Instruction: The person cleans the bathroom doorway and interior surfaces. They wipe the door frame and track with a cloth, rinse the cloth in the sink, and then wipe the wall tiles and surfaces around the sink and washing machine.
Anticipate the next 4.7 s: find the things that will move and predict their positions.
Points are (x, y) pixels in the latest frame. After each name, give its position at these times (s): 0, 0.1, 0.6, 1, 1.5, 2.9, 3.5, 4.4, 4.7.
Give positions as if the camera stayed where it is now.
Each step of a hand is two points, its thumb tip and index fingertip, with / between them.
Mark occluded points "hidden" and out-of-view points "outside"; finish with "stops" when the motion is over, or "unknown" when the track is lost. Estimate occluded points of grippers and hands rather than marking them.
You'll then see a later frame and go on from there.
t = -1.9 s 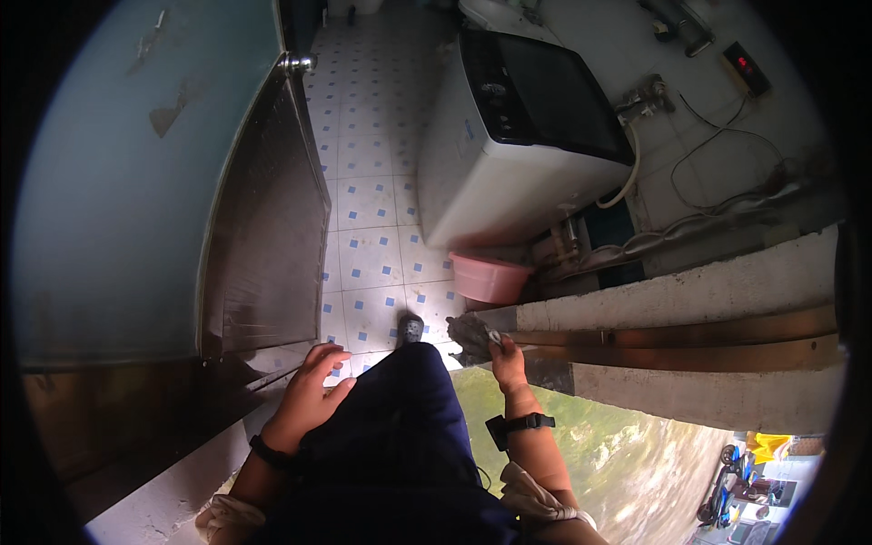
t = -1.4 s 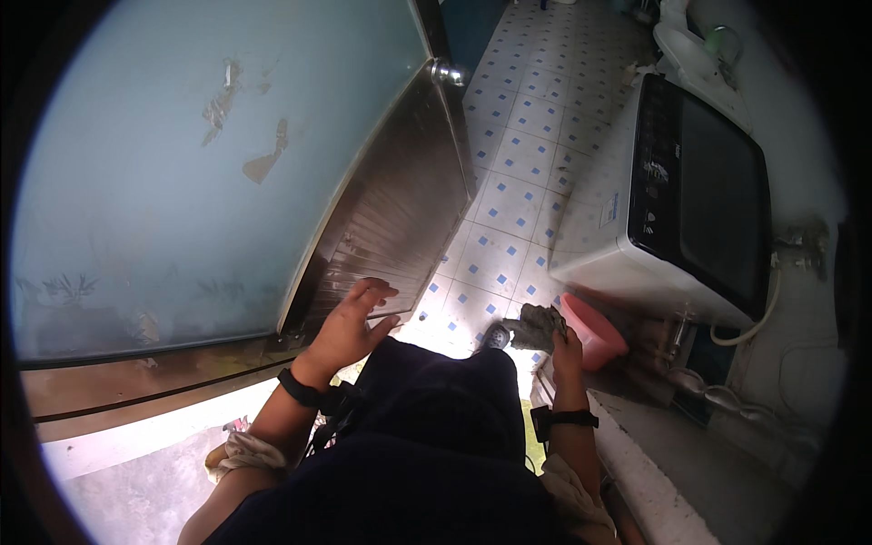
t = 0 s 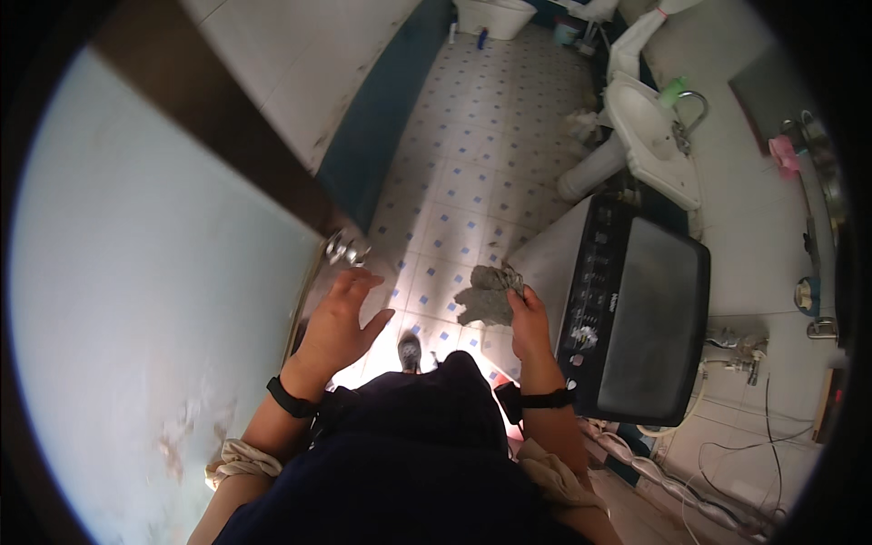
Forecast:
gray cleaning cloth: (489, 296) (509, 248) (585, 142) (604, 113) (659, 101) (660, 114) stops
left hand: (383, 312)/(379, 282) (418, 268)/(417, 236) (494, 120)/(498, 100) (512, 64)/(512, 54) (575, 56)/(578, 51) (653, 126)/(650, 130) (644, 114)/(650, 122) (657, 110)/(659, 117) (649, 116)/(649, 119)
right hand: (509, 291)/(504, 282) (534, 254)/(528, 245) (589, 155)/(585, 150) (621, 133)/(619, 133) (674, 118)/(672, 119) (663, 133)/(672, 131) (643, 115)/(637, 118) (654, 114)/(653, 113) (646, 110)/(644, 113)

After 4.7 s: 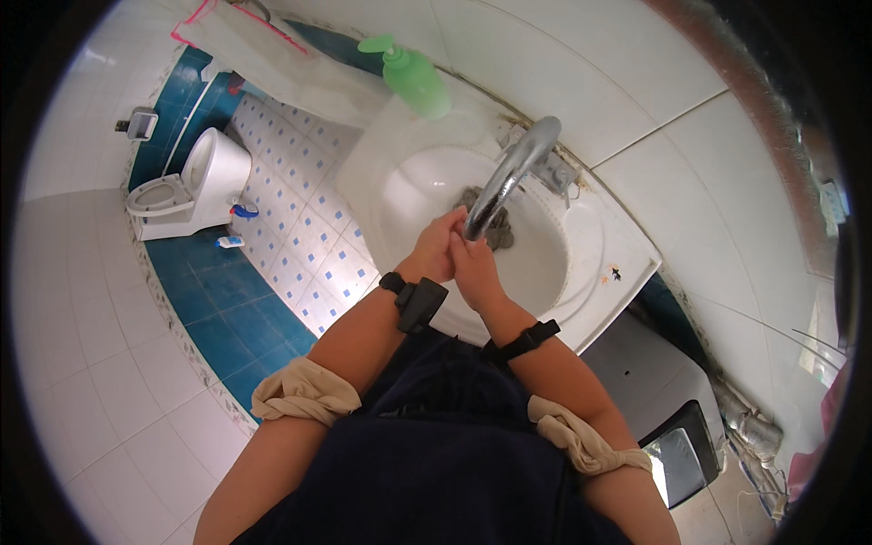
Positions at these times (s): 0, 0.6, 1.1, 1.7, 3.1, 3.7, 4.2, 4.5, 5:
gray cleaning cloth: (489, 221) (475, 221) (476, 233) (478, 247) (465, 251) (456, 250) (471, 246) (470, 246) (466, 252)
left hand: (464, 211)/(471, 224) (414, 241)/(418, 250) (441, 230)/(443, 239) (458, 239)/(469, 239) (454, 238)/(476, 231) (448, 237)/(469, 233) (453, 236)/(474, 226) (449, 228)/(468, 218) (441, 229)/(455, 229)
right hand: (452, 237)/(453, 221) (472, 256)/(471, 241) (455, 271)/(454, 248) (473, 245)/(485, 229) (456, 224)/(470, 201) (462, 220)/(465, 207) (444, 237)/(450, 216) (468, 224)/(471, 210) (487, 234)/(478, 225)

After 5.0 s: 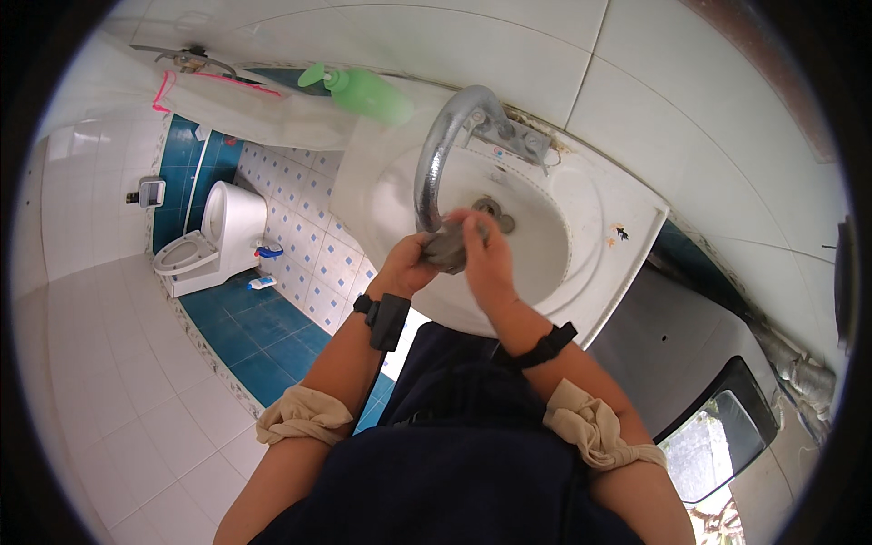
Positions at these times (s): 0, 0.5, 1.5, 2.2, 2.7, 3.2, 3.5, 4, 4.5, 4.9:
gray cleaning cloth: (447, 245) (460, 227) (439, 226) (453, 223) (410, 231) (440, 232) (434, 227) (447, 234) (454, 226) (460, 228)
left hand: (432, 229)/(447, 225) (438, 208)/(459, 217) (443, 236)/(459, 218) (432, 229)/(453, 216) (426, 233)/(444, 220) (421, 236)/(438, 220) (423, 232)/(441, 220) (434, 233)/(445, 212) (441, 211)/(443, 195) (448, 212)/(451, 199)
right hand: (464, 222)/(458, 216) (451, 221)/(458, 222) (435, 229)/(436, 205) (443, 213)/(442, 194) (423, 230)/(422, 203) (418, 246)/(417, 221) (420, 238)/(421, 212) (468, 206)/(480, 186) (537, 197)/(551, 182) (540, 189)/(554, 174)

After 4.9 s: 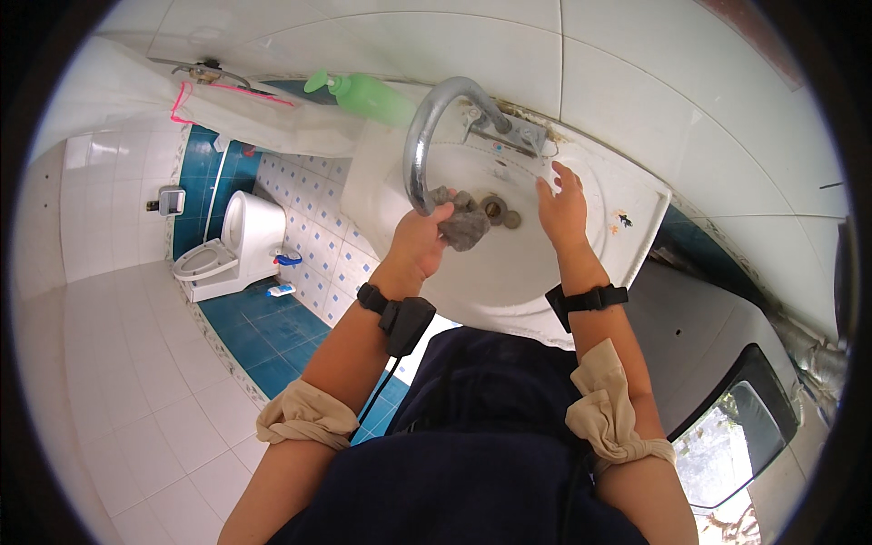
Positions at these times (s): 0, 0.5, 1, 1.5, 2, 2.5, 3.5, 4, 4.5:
gray cleaning cloth: (462, 221) (462, 210) (458, 209) (436, 213) (391, 223) (441, 222) (458, 218) (438, 223) (435, 233)
left hand: (449, 205)/(452, 193) (455, 201)/(453, 182) (446, 207)/(442, 181) (438, 210)/(432, 186) (390, 217)/(385, 198) (421, 217)/(423, 209) (438, 223)/(460, 212) (427, 203)/(450, 206) (432, 215)/(442, 218)
right hand: (540, 181)/(554, 165) (529, 171)/(544, 155) (529, 175)/(545, 156) (534, 175)/(548, 158) (433, 193)/(422, 201) (451, 214)/(457, 210) (457, 203)/(460, 205) (433, 223)/(445, 202) (443, 216)/(444, 217)

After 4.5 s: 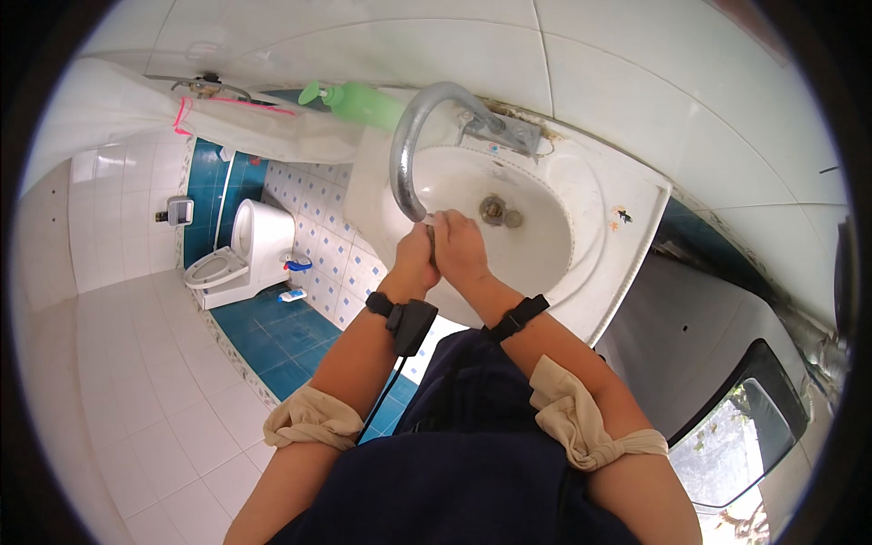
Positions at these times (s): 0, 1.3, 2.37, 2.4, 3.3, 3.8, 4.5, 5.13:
gray cleaning cloth: (432, 237) (452, 209) (445, 222) (448, 223) (439, 232) (455, 229) (456, 225) (476, 222)
left hand: (429, 219)/(439, 222) (435, 225)/(458, 212) (414, 217)/(427, 206) (416, 216)/(429, 207) (429, 206)/(445, 210) (431, 208)/(447, 212) (435, 205)/(463, 210) (462, 211)/(473, 214)
right hand: (438, 220)/(440, 221) (447, 205)/(457, 182) (465, 190)/(458, 182) (466, 192)/(455, 185) (448, 201)/(441, 216) (511, 170)/(530, 150) (438, 227)/(460, 196) (474, 217)/(475, 225)

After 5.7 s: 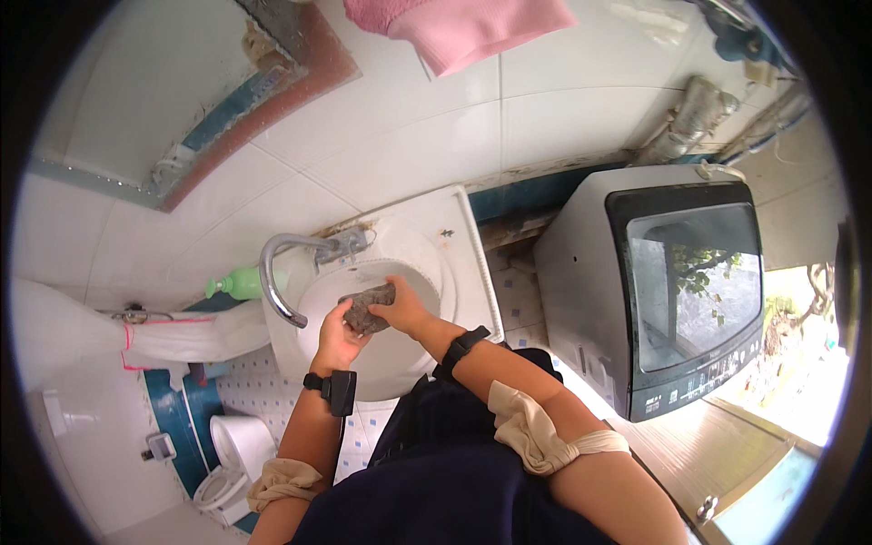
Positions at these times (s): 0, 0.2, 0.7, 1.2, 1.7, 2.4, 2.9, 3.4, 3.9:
gray cleaning cloth: (368, 308) (385, 294) (517, 260) (574, 4) (646, 58) (663, 69) (643, 108) (627, 108) (666, 50)
left hand: (348, 299)/(358, 296) (360, 292)/(364, 289) (423, 242)/(410, 228) (388, 124)/(391, 76) (381, 129)/(386, 59) (402, 135)/(395, 78) (397, 137)/(391, 82) (405, 137)/(398, 83) (402, 139)/(398, 86)
right hand: (369, 305)/(386, 286) (390, 296)/(409, 278) (535, 255)/(523, 242) (530, 29)/(566, 7) (611, 48)/(640, 52) (648, 66)/(662, 74) (620, 90)/(627, 94) (614, 96)/(626, 102) (652, 37)/(670, 35)

